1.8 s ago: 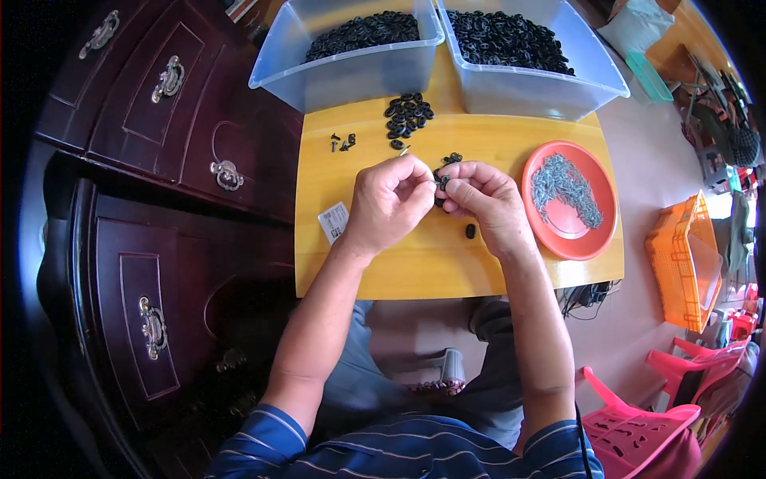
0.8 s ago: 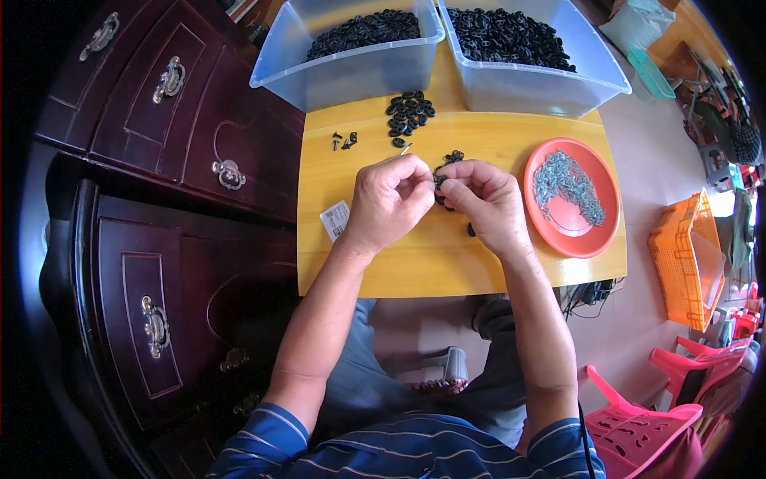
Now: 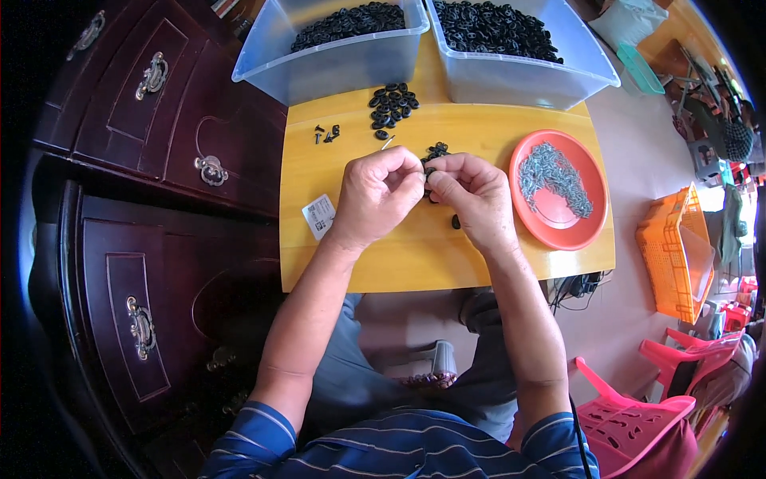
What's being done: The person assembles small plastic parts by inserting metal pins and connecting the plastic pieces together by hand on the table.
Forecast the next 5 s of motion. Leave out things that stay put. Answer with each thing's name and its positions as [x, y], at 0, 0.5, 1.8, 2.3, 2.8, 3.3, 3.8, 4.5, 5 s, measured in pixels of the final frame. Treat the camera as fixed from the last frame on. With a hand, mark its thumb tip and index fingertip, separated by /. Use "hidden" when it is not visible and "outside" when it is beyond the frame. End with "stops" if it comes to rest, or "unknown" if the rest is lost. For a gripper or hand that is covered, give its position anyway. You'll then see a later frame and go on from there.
small black plastic insert: [429, 174] [436, 167] [505, 141] [485, 149] [453, 162] [446, 168] [443, 174] [440, 178] [434, 183]
black oval plastic cap: hidden hidden [454, 219] [437, 180] [430, 170] [432, 169] [435, 173] [434, 179] [432, 183]
left hand: [417, 177]/[415, 182] [417, 172]/[416, 169] [455, 225]/[455, 211] [442, 189]/[443, 183] [433, 182]/[436, 159] [433, 183]/[437, 157] [437, 189]/[442, 163] [435, 192]/[444, 168] [432, 196]/[444, 172]
right hand: [432, 176]/[429, 171] [443, 170]/[439, 163] [512, 144]/[507, 135] [491, 152]/[487, 145] [464, 165]/[458, 156] [458, 171]/[452, 161] [454, 174]/[448, 167] [448, 177]/[441, 172] [442, 183]/[435, 181]

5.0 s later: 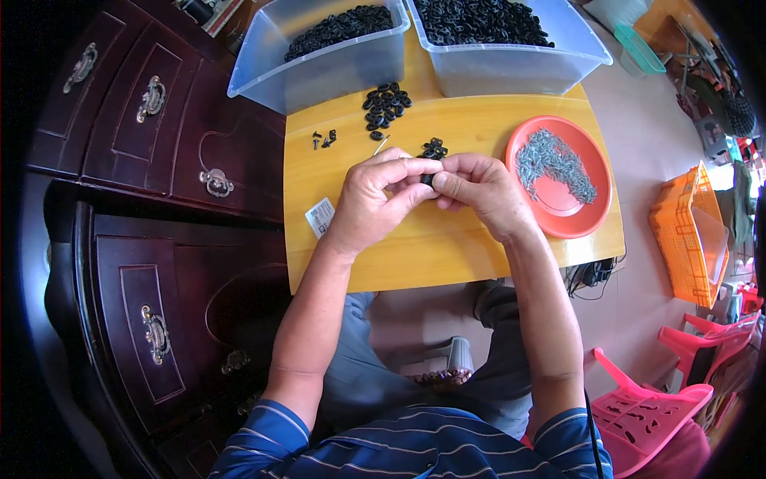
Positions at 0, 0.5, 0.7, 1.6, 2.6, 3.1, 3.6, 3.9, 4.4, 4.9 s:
black oval plastic cap: [472, 195] [472, 195] [472, 195] [472, 195] [472, 195] [472, 195] [472, 195] [472, 195] [473, 195] [523, 171]
small black plastic insert: [429, 178] [424, 169] [427, 169] [426, 167] [426, 170] [427, 171] [388, 189] hidden hidden hidden
black oval plastic cap: [426, 178] [422, 171] [425, 171] [425, 169] [423, 171] [425, 172] [388, 189] hidden hidden hidden
left hand: [427, 191]/[437, 166] [428, 179]/[428, 149] [428, 179]/[430, 153] [431, 177]/[430, 153] [427, 178]/[429, 158] [429, 178]/[430, 159] [383, 188]/[389, 182] [357, 80]/[353, 43] [471, 201]/[469, 189] [473, 199]/[467, 192]
right hand: [436, 178]/[430, 177] [437, 165]/[431, 168] [440, 163]/[433, 168] [444, 162]/[437, 169] [441, 167]/[437, 171] [442, 165]/[437, 171] [446, 180]/[444, 185] [526, 137]/[516, 140] [582, 135]/[569, 134] [602, 141]/[589, 139]

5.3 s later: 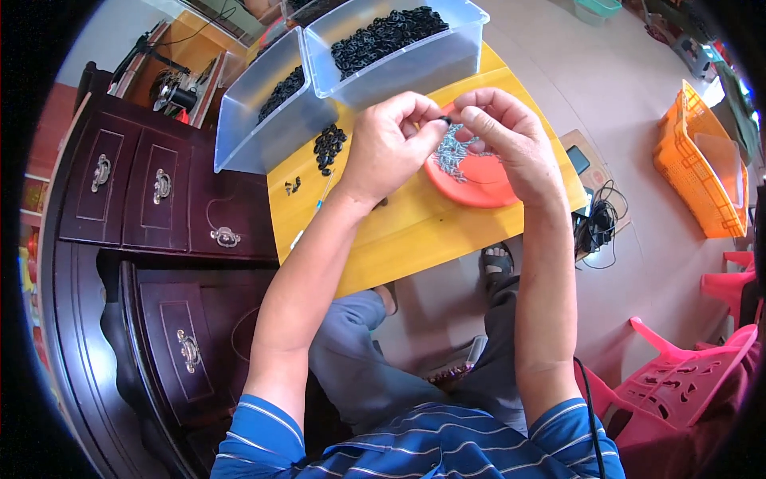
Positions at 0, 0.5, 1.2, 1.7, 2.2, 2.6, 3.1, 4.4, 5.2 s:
black oval plastic cap: [445, 120] [510, 104] [570, 91] [570, 88] [560, 88] hidden hidden hidden hidden
left hand: [443, 125]/[440, 122] [507, 113]/[508, 101] [495, 166]/[494, 164] [499, 161]/[494, 161] [491, 160]/[486, 153] [434, 156]/[430, 151] [376, 181]/[369, 177] [355, 206]/[357, 213] [351, 203]/[353, 207]
right hand: [472, 107]/[462, 106] [519, 89]/[511, 89] [581, 91]/[572, 78] [581, 91]/[574, 82] [571, 87]/[563, 78] [479, 105]/[477, 121] [386, 172]/[395, 182] [363, 204]/[370, 206] [487, 165]/[496, 163]

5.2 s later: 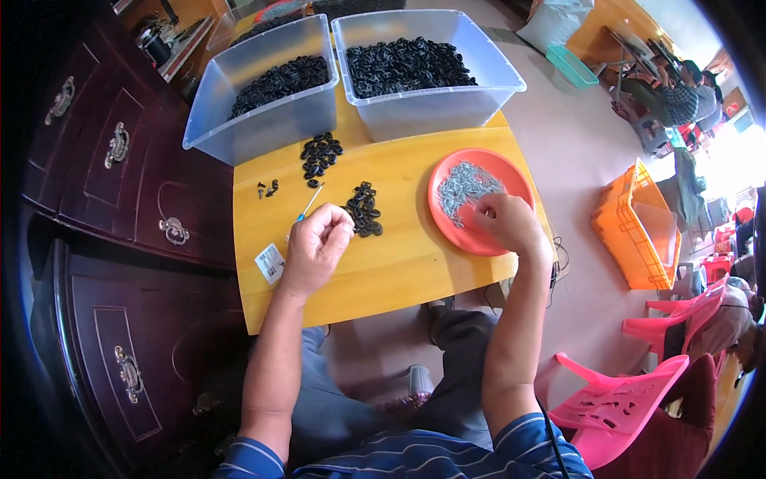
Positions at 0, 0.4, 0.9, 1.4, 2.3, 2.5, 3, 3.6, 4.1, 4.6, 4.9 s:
small metal pin: hidden hidden hidden [327, 213] [332, 214] [336, 209] [346, 202] [353, 200] [355, 204] hidden hidden
small black plastic insert: hidden hidden hidden hidden [370, 196] [366, 195] [358, 202] [359, 204] [358, 205] [361, 211] [373, 199]
left hand: [347, 226]/[347, 232] [350, 226]/[350, 231] [332, 210]/[333, 218] [321, 209]/[321, 217] [325, 215]/[323, 219] [330, 213]/[329, 217] [340, 204]/[341, 208] [346, 204]/[347, 207] [347, 206]/[348, 210] [352, 211]/[352, 211] [355, 209]/[354, 207]
right hand: [479, 214]/[484, 213] [457, 171]/[451, 186] [390, 214]/[384, 209] [394, 205]/[386, 200] [378, 198]/[379, 191] [369, 191]/[370, 188] [362, 203]/[362, 192] [361, 209]/[364, 196] [361, 210]/[368, 198] [365, 215]/[374, 207] [376, 201]/[385, 193]

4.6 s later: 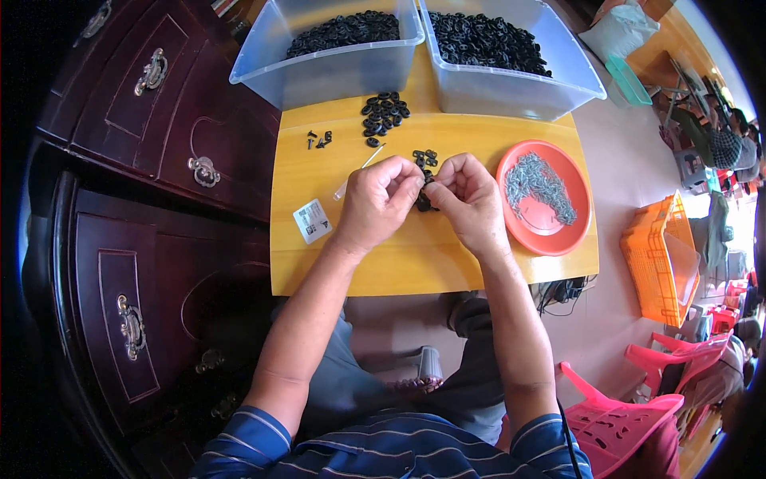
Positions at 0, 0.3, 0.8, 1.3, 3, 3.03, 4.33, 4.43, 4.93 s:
small black plastic insert: [427, 182] [444, 173] [487, 156] [488, 157] [439, 190] [439, 190] [429, 192] [429, 193] [422, 194]
left hand: [418, 180]/[418, 181] [422, 179]/[421, 177] [431, 208]/[436, 196] [434, 198]/[435, 186] [431, 205]/[425, 180] [431, 206]/[425, 180] [435, 210]/[430, 185] stops
right hand: [431, 187]/[442, 181] [447, 176]/[458, 169] [492, 158]/[502, 150] [490, 158]/[500, 153] [444, 195]/[447, 178] [444, 196]/[447, 179] [435, 197]/[435, 181] [434, 197]/[433, 183] [431, 192]/[424, 193]

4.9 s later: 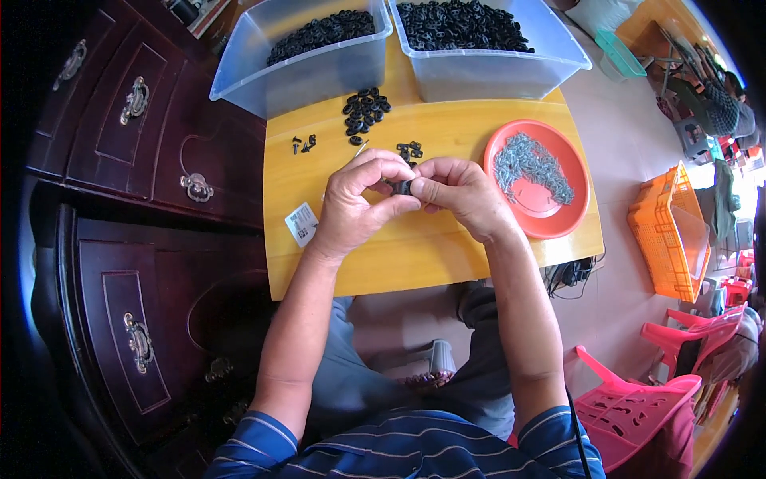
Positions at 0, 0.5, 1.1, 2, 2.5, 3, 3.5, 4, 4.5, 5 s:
small black plastic insert: [405, 187] [401, 169] [400, 174] [401, 179] [404, 176] [402, 177] [404, 176] [406, 170] hidden hidden
black oval plastic cap: [401, 188] [398, 169] [397, 175] [399, 180] [403, 178] [401, 178] [402, 178] [404, 171] hidden hidden
left hand: [419, 203]/[413, 183] [405, 180]/[400, 150] [401, 180]/[403, 160] [406, 181]/[404, 165] [407, 180]/[407, 162] [405, 182]/[409, 165] [407, 181]/[411, 163] [413, 181]/[413, 159] [374, 152]/[381, 143] [405, 169]/[407, 157]
right hand: [413, 184]/[408, 185] [414, 169]/[407, 169] [416, 168]/[409, 170] [415, 172]/[411, 177] [418, 170]/[411, 173] [419, 169]/[411, 173] [420, 167]/[414, 175] [420, 165]/[415, 175] [477, 138]/[470, 138] [535, 129]/[526, 127]

